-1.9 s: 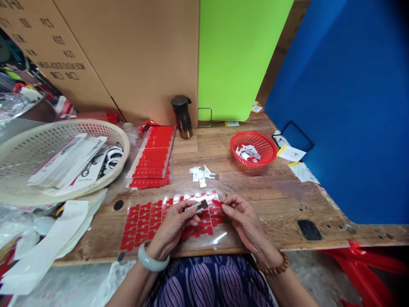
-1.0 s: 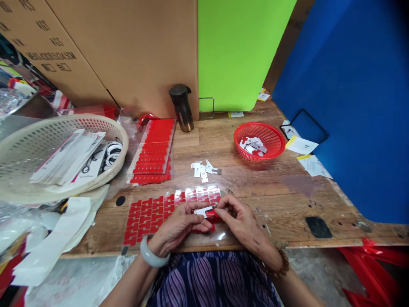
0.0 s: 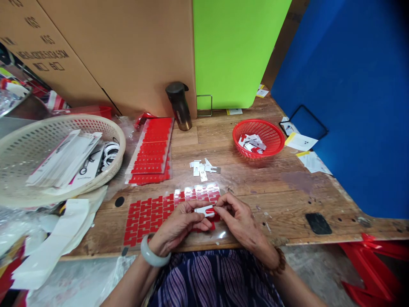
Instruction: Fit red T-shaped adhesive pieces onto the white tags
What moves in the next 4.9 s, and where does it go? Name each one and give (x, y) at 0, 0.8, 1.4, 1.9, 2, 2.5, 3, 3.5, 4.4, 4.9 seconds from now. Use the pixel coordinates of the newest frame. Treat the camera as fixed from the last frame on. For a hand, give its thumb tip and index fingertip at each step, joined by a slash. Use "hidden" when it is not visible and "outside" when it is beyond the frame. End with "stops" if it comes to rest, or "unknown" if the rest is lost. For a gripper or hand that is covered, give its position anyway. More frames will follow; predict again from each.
white notched tag: (215, 170) (215, 170) (215, 170) (215, 170) (215, 170) (215, 170) (215, 170) (215, 170) (214, 168) (213, 179)
left hand: (208, 218)/(213, 205) (209, 217)/(215, 205) (212, 210)/(210, 203) (209, 210)/(206, 203) (209, 210)/(206, 203) (212, 210)/(208, 204) (208, 211)/(205, 204) (209, 213)/(207, 205) (205, 212)/(212, 200) (203, 200)/(202, 188)
right hand: (217, 208)/(219, 211) (217, 207)/(219, 211) (215, 207)/(216, 211) (215, 207)/(214, 210) (215, 207)/(214, 209) (215, 206)/(213, 209) (222, 198)/(218, 199) (210, 203)/(211, 212) (219, 169)/(220, 166) (219, 178)/(220, 178)

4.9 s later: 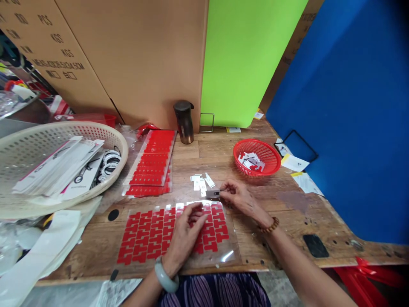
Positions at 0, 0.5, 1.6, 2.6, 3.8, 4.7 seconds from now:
white notched tag: (213, 194) (204, 202) (206, 197) (206, 197) (205, 218) (206, 219)
red T-shaped adhesive piece: hidden hidden hidden (218, 207) (213, 218) (212, 219)
clear sheet of red adhesive pieces: (174, 234) (174, 234) (176, 231) (177, 221) (178, 225) (178, 225)
left hand: (205, 217)/(204, 204) (209, 202)/(206, 202) (210, 197)/(207, 194) (211, 195)/(208, 194) (209, 229)/(209, 211) (213, 229)/(215, 213)
right hand: (220, 194)/(221, 194) (223, 203)/(221, 205) (225, 209)/(223, 214) (223, 208)/(223, 208) (218, 215)/(220, 217) (217, 217)/(218, 219)

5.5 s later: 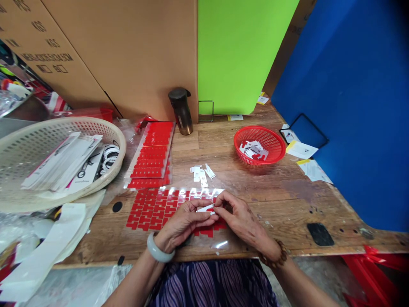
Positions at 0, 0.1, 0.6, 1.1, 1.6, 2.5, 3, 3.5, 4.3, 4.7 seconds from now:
white notched tag: (206, 209) (206, 209) (204, 210) (204, 212) (204, 211) (206, 214) (201, 209) (207, 215) (210, 219) (210, 219)
left hand: (212, 216)/(214, 203) (212, 214)/(213, 203) (214, 211)/(212, 204) (215, 215)/(212, 205) (214, 215)/(211, 206) (218, 216)/(213, 209) (211, 210)/(208, 204) (214, 214)/(211, 213) (219, 217)/(213, 216) (217, 218)/(212, 217)
right hand: (217, 208)/(217, 210) (217, 208)/(217, 210) (218, 209)/(217, 213) (219, 208)/(216, 210) (219, 207)/(215, 210) (214, 205)/(217, 215) (208, 214)/(209, 204) (212, 211)/(214, 201) (214, 203)/(216, 216) (216, 202)/(215, 213)

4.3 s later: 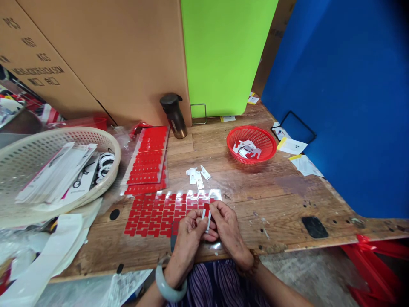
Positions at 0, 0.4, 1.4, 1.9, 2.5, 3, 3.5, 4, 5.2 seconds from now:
white notched tag: (206, 220) (207, 220) (208, 223) (211, 224) (239, 167) hidden hidden hidden hidden
red T-shaped adhesive piece: (207, 208) (208, 210) (211, 214) (214, 220) hidden hidden hidden hidden hidden
white notched tag: hidden hidden hidden hidden hidden hidden (190, 174) (202, 212) (214, 186)
left hand: (214, 217)/(210, 216) (213, 218)/(208, 218) (215, 222)/(213, 224) (214, 224)/(214, 225) (208, 217)/(208, 207) (226, 226)/(225, 200) (219, 221)/(219, 205) (208, 210)/(205, 206) (218, 188)/(214, 184)
right hand: (209, 204)/(212, 216) (211, 202)/(211, 213) (214, 203)/(209, 208) (215, 224)/(213, 218) (243, 178)/(242, 174) (195, 181)/(193, 174) (194, 181)/(187, 169) (208, 209)/(201, 197) (229, 199)/(221, 199)

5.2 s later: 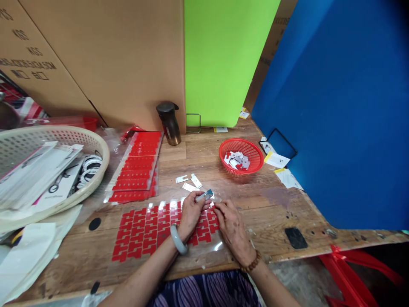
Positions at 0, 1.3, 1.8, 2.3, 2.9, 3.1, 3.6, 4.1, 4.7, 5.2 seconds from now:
white notched tag: (204, 195) (203, 196) (203, 201) (196, 220) (196, 221) (196, 220) (194, 221) (191, 222) (191, 224) (190, 226)
red T-shaped adhesive piece: hidden (212, 210) (218, 208) (203, 221) (202, 220) (202, 220) (201, 221) (199, 221) stops
left hand: (208, 197)/(205, 193) (206, 197)/(204, 193) (206, 204)/(204, 197) (201, 227)/(201, 215) (201, 226)/(204, 213) (202, 225)/(204, 214) (204, 222)/(200, 215) (201, 225)/(197, 217) (201, 227)/(196, 220) (200, 230)/(195, 221)
right hand: (218, 209)/(211, 209) (217, 211)/(214, 216) (225, 209)/(226, 211) (210, 221)/(211, 225) (210, 220)/(210, 225) (211, 220)/(210, 224) (209, 222)/(208, 226) (209, 223)/(206, 226) stops

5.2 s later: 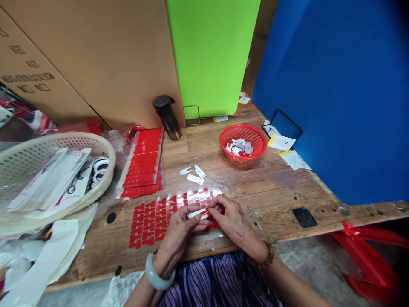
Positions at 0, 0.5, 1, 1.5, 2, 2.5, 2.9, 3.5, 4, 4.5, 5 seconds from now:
white notched tag: (198, 214) (197, 212) (196, 210) (204, 209) (274, 145) (274, 145) (274, 145) (273, 144) (273, 144) (241, 146) hidden
red T-shaped adhesive piece: (206, 211) (205, 210) (205, 207) (213, 208) (276, 142) (276, 142) (276, 142) (276, 142) (274, 141) hidden hidden
white notched tag: (195, 179) (195, 179) (195, 179) (195, 179) (195, 179) (194, 180) (193, 186) (207, 201) (205, 204) (201, 202) (207, 194)
left hand: (206, 215)/(201, 208) (205, 214)/(201, 207) (204, 211)/(199, 204) (202, 208)/(202, 202) (207, 217)/(211, 204) (208, 216)/(210, 203) (203, 210)/(202, 201) (208, 204)/(205, 199) (207, 207)/(203, 201) (203, 207)/(200, 198) (210, 198)/(206, 191)
right hand: (213, 209)/(210, 211) (211, 209)/(209, 208) (217, 198)/(213, 192) (211, 201)/(214, 206) (202, 180)/(201, 180) (202, 181)/(198, 182) (202, 181)/(197, 182) (262, 154)/(260, 156) (274, 141)/(277, 143) (244, 150)/(242, 149) (228, 202)/(223, 204)

